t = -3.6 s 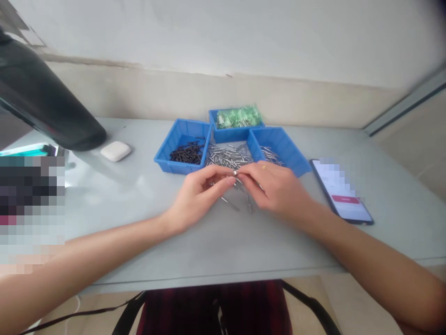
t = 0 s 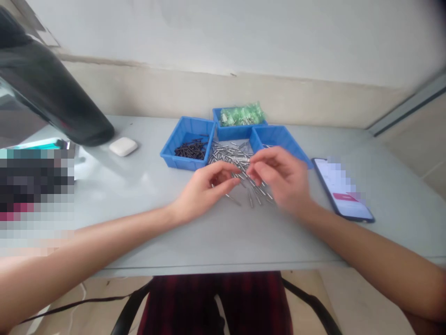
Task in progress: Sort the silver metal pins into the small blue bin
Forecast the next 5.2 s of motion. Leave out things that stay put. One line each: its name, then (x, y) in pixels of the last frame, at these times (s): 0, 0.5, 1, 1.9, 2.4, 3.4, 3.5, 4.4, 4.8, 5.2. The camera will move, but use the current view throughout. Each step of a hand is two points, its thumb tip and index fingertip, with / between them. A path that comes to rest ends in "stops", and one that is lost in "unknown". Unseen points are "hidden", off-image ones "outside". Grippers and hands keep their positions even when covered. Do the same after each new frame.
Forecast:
silver metal pins: (233, 200) (238, 193) (243, 186) (239, 173) (237, 177) (236, 179) (238, 180) (237, 178) (239, 174) (240, 175)
left hand: (238, 181)/(240, 176) (239, 201)/(237, 203) (237, 185)/(242, 188) (238, 175)/(239, 174) (239, 178)/(235, 180) (236, 184)/(235, 188) (235, 180)/(235, 184) (238, 177)/(237, 178) stops
right hand: (255, 165)/(251, 165) (267, 143)/(273, 144) (261, 156)/(260, 149) (246, 177)/(243, 176) (241, 185)/(244, 187) (244, 184)/(235, 180) (243, 183)/(239, 181) (245, 187)/(232, 173) (244, 180)/(243, 178) (242, 182)/(248, 188)

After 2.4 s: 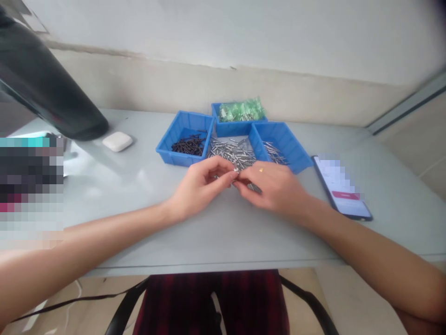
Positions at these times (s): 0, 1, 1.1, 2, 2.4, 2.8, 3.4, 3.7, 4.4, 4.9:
left hand: (238, 175)/(234, 177) (235, 181)/(234, 185) (235, 177)/(234, 181) (237, 174)/(236, 175) (237, 173)/(236, 176) (239, 175)/(236, 176) (239, 176)/(233, 177) (239, 176)/(236, 178) (239, 175)/(237, 176) (242, 180)/(239, 186)
right hand: (240, 183)/(243, 184) (243, 182)/(235, 177) (242, 180)/(239, 179) (244, 184)/(231, 170) (243, 177)/(242, 176) (242, 180)/(248, 185) (244, 181)/(233, 167) (245, 181)/(233, 169) (245, 178)/(241, 178) (248, 180)/(233, 166)

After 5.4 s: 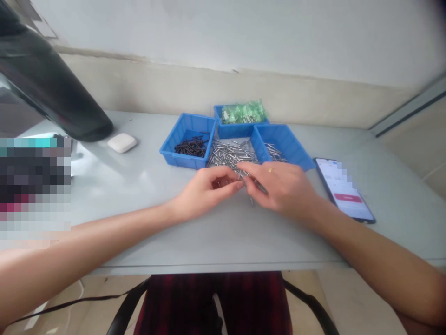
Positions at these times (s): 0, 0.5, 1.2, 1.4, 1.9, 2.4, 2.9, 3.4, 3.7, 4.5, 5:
silver metal pins: (245, 178) (239, 176) (236, 181) (240, 174) hidden hidden hidden hidden hidden hidden hidden
left hand: (244, 185)/(238, 191) (240, 172)/(237, 180) (239, 171)/(231, 186) (239, 170)/(237, 181) (241, 179)/(239, 186) (241, 181)/(240, 187) (241, 182)/(240, 188) (242, 182)/(240, 188) (241, 183)/(238, 191) (241, 184)/(239, 193) (242, 188)/(239, 196)
right hand: (250, 178)/(241, 166) (246, 179)/(244, 178) (244, 188)/(239, 186) (248, 175)/(244, 174) (256, 163)/(257, 166) (268, 152)/(276, 154) (259, 159)/(273, 163) (257, 160)/(274, 160) (249, 177)/(250, 177) (244, 187)/(245, 191) (245, 185)/(244, 185)

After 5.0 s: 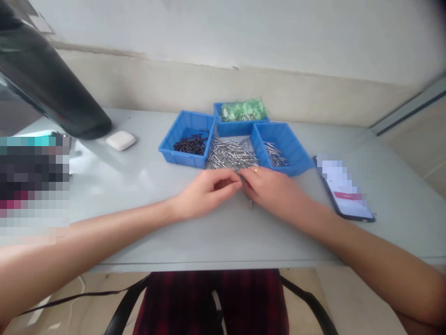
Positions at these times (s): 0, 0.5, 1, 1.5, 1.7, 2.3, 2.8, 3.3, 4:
left hand: (241, 187)/(238, 195) (242, 187)/(239, 195) (240, 189)/(238, 197) (235, 167)/(235, 187) (238, 168)/(232, 190) (234, 165)/(233, 190) (235, 167)/(234, 191) (242, 190)/(246, 191) (243, 190)/(243, 196)
right hand: (244, 184)/(243, 184) (246, 183)/(243, 186) (244, 179)/(236, 170) (248, 179)/(235, 172) (247, 180)/(236, 174) (248, 181)/(233, 172) (249, 180)/(233, 171) (247, 182)/(238, 173) (247, 184)/(237, 176)

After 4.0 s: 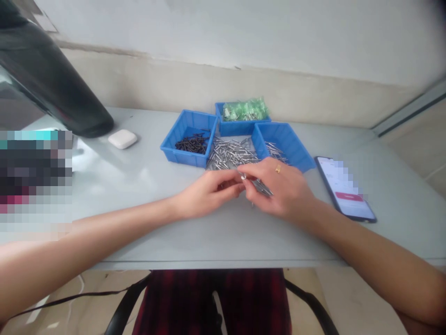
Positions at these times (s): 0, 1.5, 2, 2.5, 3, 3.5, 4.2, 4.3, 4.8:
left hand: (244, 189)/(244, 195) (240, 194)/(236, 199) (237, 195)/(236, 199) (238, 195)/(235, 200) (238, 196)/(235, 201) (238, 196)/(234, 201) (242, 192)/(241, 197) (243, 192)/(239, 197) (245, 189)/(237, 197)

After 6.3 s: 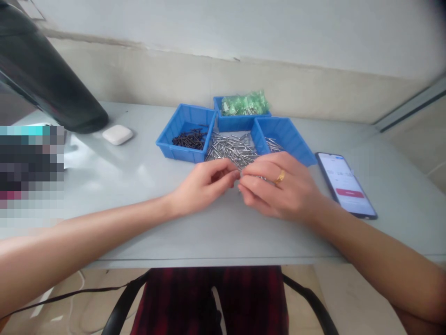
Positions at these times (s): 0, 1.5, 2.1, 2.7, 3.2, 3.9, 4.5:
silver metal pins: (240, 177) (232, 199) (237, 187) (236, 180) (239, 184) (237, 180) (237, 180)
left hand: (239, 174)/(235, 185) (235, 180)/(232, 187) (238, 174)/(226, 192) (237, 172)/(228, 191) (239, 180)/(236, 191) (243, 185)/(241, 187) (240, 184)/(237, 188)
right hand: (244, 186)/(244, 186) (237, 207)/(241, 204) (243, 187)/(245, 192) (246, 184)/(239, 184) (244, 187)/(235, 185) (245, 184)/(241, 186) (239, 191)/(234, 177)

